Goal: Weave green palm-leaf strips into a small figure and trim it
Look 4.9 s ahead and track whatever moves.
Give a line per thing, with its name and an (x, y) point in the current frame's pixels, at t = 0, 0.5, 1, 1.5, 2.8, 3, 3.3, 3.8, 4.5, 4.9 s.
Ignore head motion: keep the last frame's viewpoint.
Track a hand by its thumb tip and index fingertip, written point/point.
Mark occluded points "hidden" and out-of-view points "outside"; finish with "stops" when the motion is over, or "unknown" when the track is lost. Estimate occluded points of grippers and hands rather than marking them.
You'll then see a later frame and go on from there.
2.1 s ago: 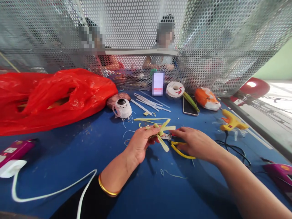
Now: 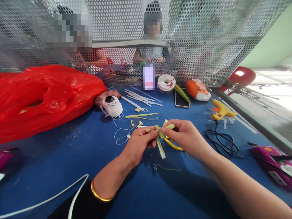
woven green palm-leaf figure: (160, 133) (158, 133) (157, 132) (156, 132) (159, 131) (158, 135) (158, 138) (161, 131) (157, 126) (155, 128)
left hand: (162, 129)/(165, 133) (167, 136)/(165, 134) (163, 132)/(161, 136) (160, 131)/(158, 132) (161, 127)/(166, 128) (157, 126)/(164, 133) (158, 132)/(163, 134) (158, 127)/(156, 132) (157, 127)/(163, 129) (154, 126)/(157, 130)
right hand: (161, 129)/(166, 136) (161, 131)/(166, 136) (160, 130)/(163, 129) (159, 129)/(160, 129) (160, 126)/(164, 133) (160, 128)/(165, 137) (161, 129)/(168, 138) (164, 124)/(166, 131) (164, 139)/(153, 140) (162, 140)/(153, 142)

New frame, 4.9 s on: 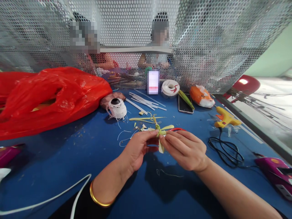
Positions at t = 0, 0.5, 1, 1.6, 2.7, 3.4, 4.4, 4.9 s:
woven green palm-leaf figure: (160, 132) (169, 128) (165, 134) (164, 138) (162, 138) (165, 139) stops
left hand: (159, 130)/(161, 133) (151, 123)/(163, 145) (168, 135)/(166, 134) (164, 132)/(161, 134) (163, 132)/(159, 133) (167, 136)/(164, 136) (166, 133)/(160, 136) (167, 135)/(159, 135)
right hand: (166, 144)/(157, 146) (173, 123)/(175, 130) (167, 129)/(173, 139) (166, 130)/(174, 140) (164, 133)/(164, 129) (165, 132)/(167, 135) (164, 132)/(168, 139) (165, 131)/(169, 138)

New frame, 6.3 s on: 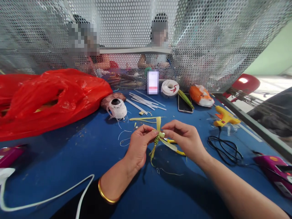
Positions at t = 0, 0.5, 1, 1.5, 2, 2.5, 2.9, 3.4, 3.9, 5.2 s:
woven green palm-leaf figure: (159, 136) (164, 138) (165, 137) (158, 135) (145, 132) (152, 140) (152, 137) (152, 137) (154, 139) (152, 137)
left hand: (161, 132)/(154, 132) (167, 135)/(164, 133) (169, 135)/(166, 136) (159, 130)/(158, 131) (148, 126)/(149, 130) (159, 139)/(158, 142) (154, 138)/(156, 138) (153, 138)/(156, 138) (152, 140)/(155, 141) (153, 138)/(155, 139)
right hand: (163, 132)/(162, 131) (164, 131)/(171, 138) (163, 131)/(169, 138) (164, 129)/(162, 128) (164, 130)/(159, 126) (162, 137)/(158, 136) (162, 133)/(165, 134) (160, 134)/(160, 138) (160, 137)/(161, 140) (169, 122)/(164, 122)

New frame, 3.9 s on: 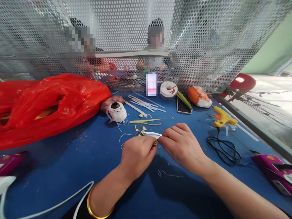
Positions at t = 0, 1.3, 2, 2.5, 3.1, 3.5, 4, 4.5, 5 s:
woven green palm-leaf figure: (155, 142) (152, 140) (151, 138) (146, 135) (142, 134) (145, 138) stops
scissors with red and yellow handles: (159, 136) (159, 136) (159, 136) (164, 137) (185, 132) (181, 139) stops
left hand: (152, 143)/(156, 144) (153, 141)/(155, 143) (155, 136)/(153, 139) (149, 132)/(147, 135) (142, 136)/(145, 136) (144, 140)/(147, 142) (145, 141)/(149, 143) (145, 140)/(149, 142) (146, 140)/(148, 141)
right hand: (160, 140)/(161, 143) (168, 125)/(164, 125) (170, 136)/(166, 131) (180, 141)/(165, 131) (185, 146)/(180, 128) (181, 149)/(176, 133) (183, 149)/(176, 134) stops

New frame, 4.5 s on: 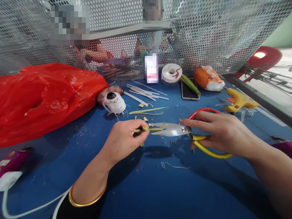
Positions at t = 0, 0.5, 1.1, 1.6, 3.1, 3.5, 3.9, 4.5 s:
woven green palm-leaf figure: (145, 130) (145, 129) (143, 128) (143, 127) (137, 130) (140, 138) (144, 143) (143, 143)
scissors with red and yellow handles: (187, 130) (186, 130) (186, 131) (185, 132) (185, 120) (199, 123) (196, 129) (194, 130)
left hand: (145, 131)/(149, 133) (145, 131)/(149, 132) (144, 130)/(148, 131) (144, 129)/(147, 129) (141, 121)/(143, 124) (144, 130)/(146, 136) (149, 137)/(149, 142) (148, 139)/(148, 141)
right hand: (190, 141)/(182, 122) (190, 140)/(181, 124) (190, 139)/(179, 125) (188, 140)/(178, 125) (179, 137)/(180, 114) (200, 128)/(199, 107) (201, 132)/(193, 116) (200, 134)/(186, 119)

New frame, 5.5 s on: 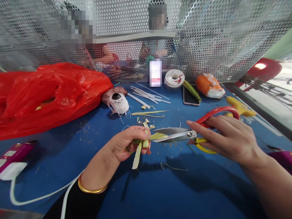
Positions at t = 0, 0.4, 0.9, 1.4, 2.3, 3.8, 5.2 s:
woven green palm-leaf figure: (144, 142) (143, 142) (142, 141) (142, 140) (143, 140) (142, 136) (139, 142)
scissors with red and yellow handles: (192, 134) (191, 135) (190, 137) (190, 137) (189, 138) (194, 124) (193, 135)
left hand: (149, 138)/(148, 140) (149, 137)/(148, 139) (149, 136)/(146, 139) (148, 135)/(146, 138) (147, 136)/(146, 138) (147, 131)/(146, 133) (145, 138)/(146, 141)
right hand: (199, 140)/(185, 124) (200, 136)/(183, 126) (201, 140)/(190, 126) (203, 139)/(193, 125) (199, 140)/(187, 126) (198, 127)/(192, 115) (211, 130)/(196, 126)

